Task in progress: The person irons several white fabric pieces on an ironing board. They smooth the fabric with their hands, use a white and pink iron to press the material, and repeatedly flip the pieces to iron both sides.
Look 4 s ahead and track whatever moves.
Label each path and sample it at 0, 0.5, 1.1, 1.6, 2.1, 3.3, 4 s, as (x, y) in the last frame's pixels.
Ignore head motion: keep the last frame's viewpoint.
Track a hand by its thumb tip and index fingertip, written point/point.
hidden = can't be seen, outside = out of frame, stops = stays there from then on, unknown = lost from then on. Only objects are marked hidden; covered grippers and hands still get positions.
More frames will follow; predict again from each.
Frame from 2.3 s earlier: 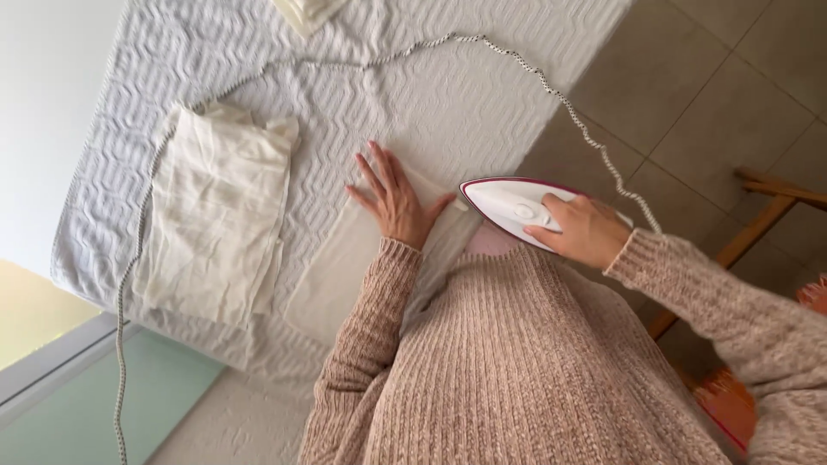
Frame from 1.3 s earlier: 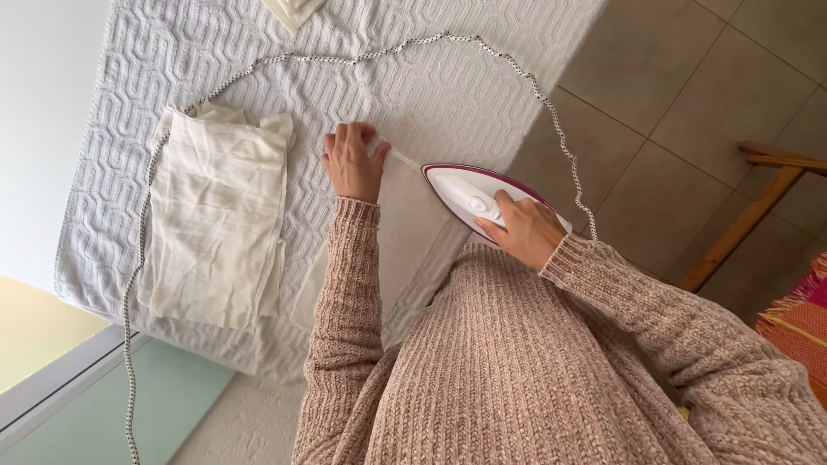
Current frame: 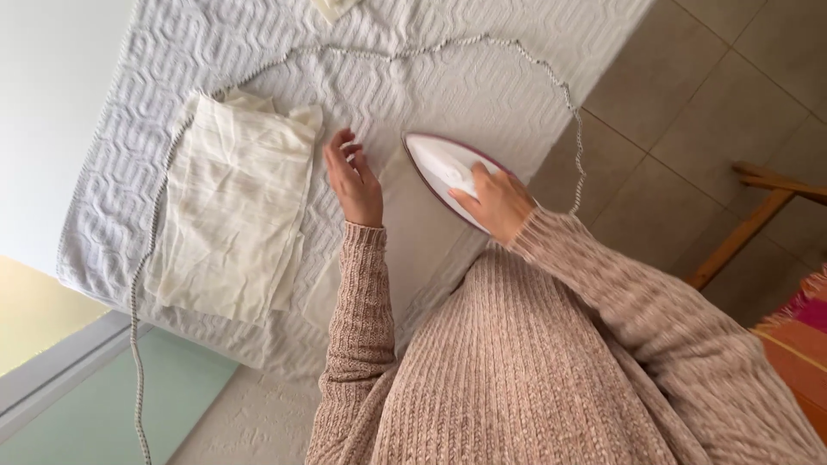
white and pink iron: (463, 178) (467, 176) (526, 127) (541, 94) stops
white fabric piece: (403, 243) (403, 243) (404, 242) (408, 275) (369, 250) (351, 199) (385, 204)
left hand: (357, 151)/(349, 128) (383, 171)/(373, 154) (428, 158)/(403, 155) (420, 230)/(419, 220) (280, 273)/(270, 273) (423, 285)/(385, 285) (484, 230)/(479, 222)
right hand: (449, 188)/(474, 183) (458, 183)/(482, 178) (522, 130)/(548, 117) (472, 239)/(469, 221) (374, 181)/(401, 165) (471, 207)/(468, 193) (491, 206)/(484, 211)

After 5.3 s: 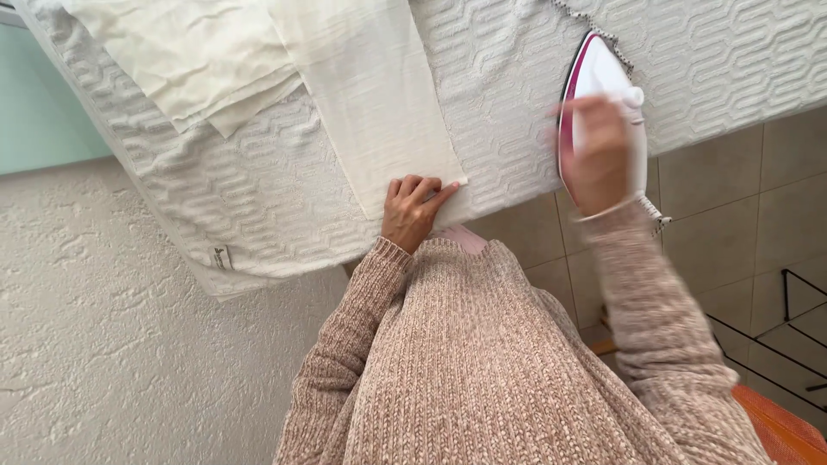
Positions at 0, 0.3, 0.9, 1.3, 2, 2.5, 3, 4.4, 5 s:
white and pink iron: (602, 116) (600, 128) (548, 166) (550, 166) (534, 170) (523, 172) (517, 173) (456, 191) (461, 192)
left hand: (441, 191)/(452, 186) (439, 192)/(451, 177) (440, 193)/(451, 191) (446, 186)/(447, 186) (411, 200)/(409, 187) (369, 214)/(368, 212) (371, 211)/(365, 213) (328, 221)/(318, 199) (357, 207)/(330, 197)
right hand: (559, 114)/(559, 104) (604, 124)/(615, 113) (530, 201)/(554, 175) (530, 203)/(555, 178) (517, 210)/(539, 182) (506, 210)/(529, 183) (498, 209)/(522, 184) (436, 231)/(457, 206) (436, 228)/(460, 204)

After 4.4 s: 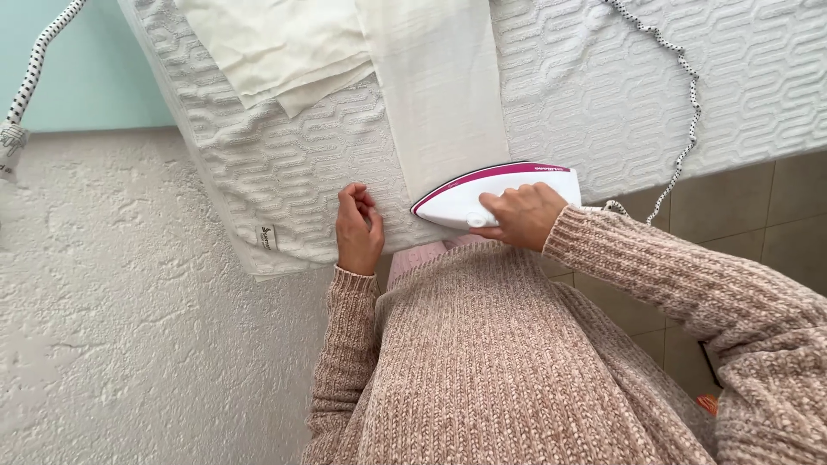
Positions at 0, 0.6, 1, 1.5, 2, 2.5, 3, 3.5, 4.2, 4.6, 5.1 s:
white and pink iron: (496, 196) (500, 199) (540, 189) (598, 161) (627, 98) stops
white fabric piece: (437, 88) (437, 88) (431, 91) (429, 74) (405, 61) (412, 18) outside outside outside stops
white fabric piece: (278, 41) (278, 41) (278, 41) (278, 41) (278, 41) (278, 41) (278, 41) (278, 41) outside outside outside
left hand: (371, 211)/(365, 188) (401, 201)/(377, 188) (420, 203)/(384, 190) (419, 195)/(384, 190) (407, 190)/(388, 193) (376, 123)/(358, 116) outside outside outside outside outside
right hand: (478, 233)/(501, 210) (478, 230)/(503, 208) (518, 218)/(543, 197) (593, 169)/(623, 152) outside outside outside outside outside outside outside

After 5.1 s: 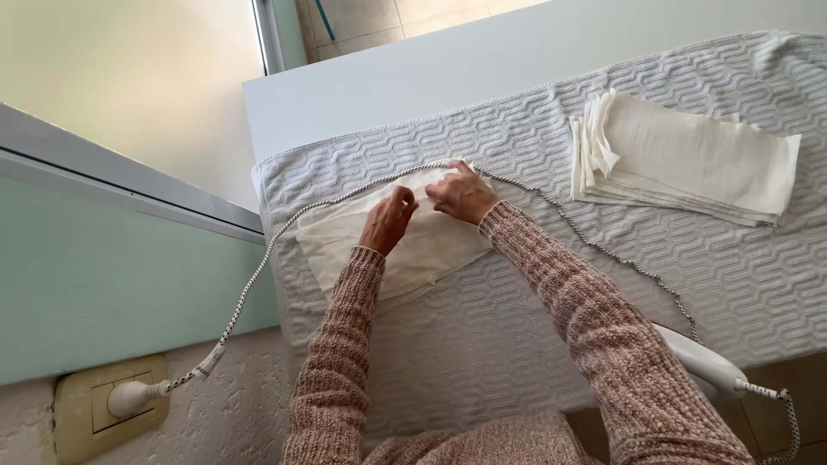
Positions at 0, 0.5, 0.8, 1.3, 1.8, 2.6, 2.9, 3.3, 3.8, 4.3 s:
white fabric piece: (403, 239) (412, 274) (456, 379) (453, 385) (447, 360) (459, 364) (462, 370) (465, 392) (470, 395) (469, 406)
left hand: (417, 204)/(411, 199) (400, 282)/(412, 260) (351, 403)/(366, 395) (356, 390)/(362, 387) (355, 352)/(354, 343) (377, 431)/(376, 429) (388, 426)/(359, 418) (383, 446)/(366, 435) (387, 354)/(362, 340) (382, 354)/(368, 345)
right hand: (436, 206)/(430, 191) (494, 308)/(494, 303) (568, 393)/(564, 389) (537, 338)/(536, 331) (525, 299)/(524, 291) (569, 386)/(567, 389) (576, 392)/(569, 395) (583, 414)/(576, 417) (505, 371)/(524, 341) (616, 373)/(636, 349)

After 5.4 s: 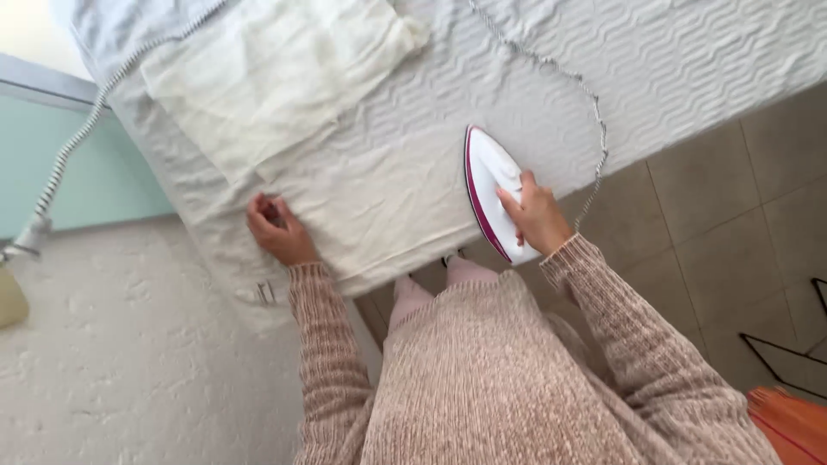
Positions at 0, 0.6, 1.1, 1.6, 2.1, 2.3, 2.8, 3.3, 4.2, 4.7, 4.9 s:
white and pink iron: (501, 196) (494, 199) (460, 184) (440, 205) (405, 228) (390, 224) (343, 221) (330, 232) (361, 216) (419, 199) (446, 208)
left hand: (282, 198)/(264, 193) (279, 198)/(261, 191) (277, 204)/(259, 197) (279, 203)/(259, 195) (274, 205)/(247, 195) (276, 200)/(250, 191) (269, 221)/(244, 201) (247, 254)/(239, 229) (289, 223)/(283, 188) (354, 200)/(339, 172) (361, 195)/(342, 166)
right hand: (498, 192)/(515, 194) (490, 192)/(506, 196) (452, 177)/(472, 182) (429, 196)/(446, 204) (391, 227)/(413, 229) (370, 232)/(396, 224) (318, 231)/(348, 217) (303, 241)/(328, 228) (343, 216)/(370, 206) (404, 198)/(425, 195) (435, 202)/(454, 200)

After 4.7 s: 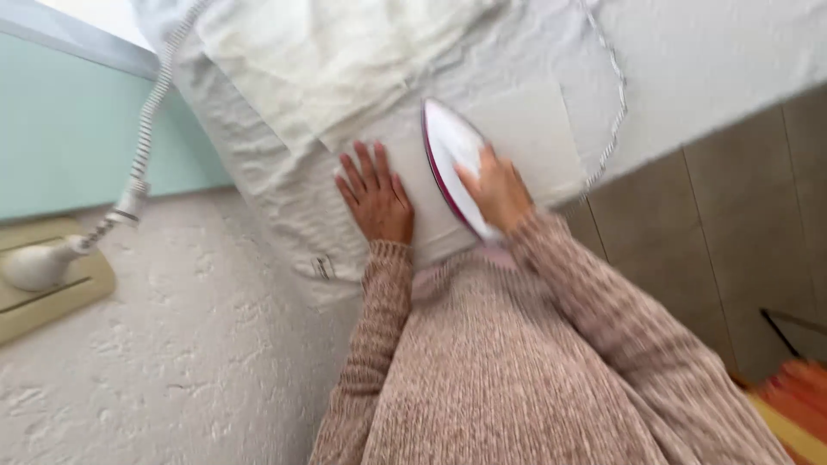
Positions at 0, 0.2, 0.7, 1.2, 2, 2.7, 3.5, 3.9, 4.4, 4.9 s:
white and pink iron: (463, 168) (492, 176) (538, 152) (584, 117) (703, 57) stops
white fabric piece: (433, 187) (433, 187) (433, 187) (433, 187) (536, 160) (648, 181) (760, 223) (548, 71) (537, 9) (598, 41)
left hand: (395, 172)/(378, 143) (402, 166)/(381, 136) (473, 149)/(460, 114) (474, 147)/(462, 113) (430, 255)/(430, 238) (447, 261)/(451, 257) (400, 254)/(393, 254) (332, 144)/(330, 142) (359, 86)/(347, 65) (473, 124)/(481, 71)
right hand: (452, 168)/(473, 164) (485, 171)/(504, 167) (539, 139)/(558, 142) (589, 95)/(607, 105) (737, 86)/(747, 77) (647, 179)/(647, 177) (706, 128)/(714, 123) (586, 24)/(591, 18) (589, 32)/outside (537, 68)/(543, 48)

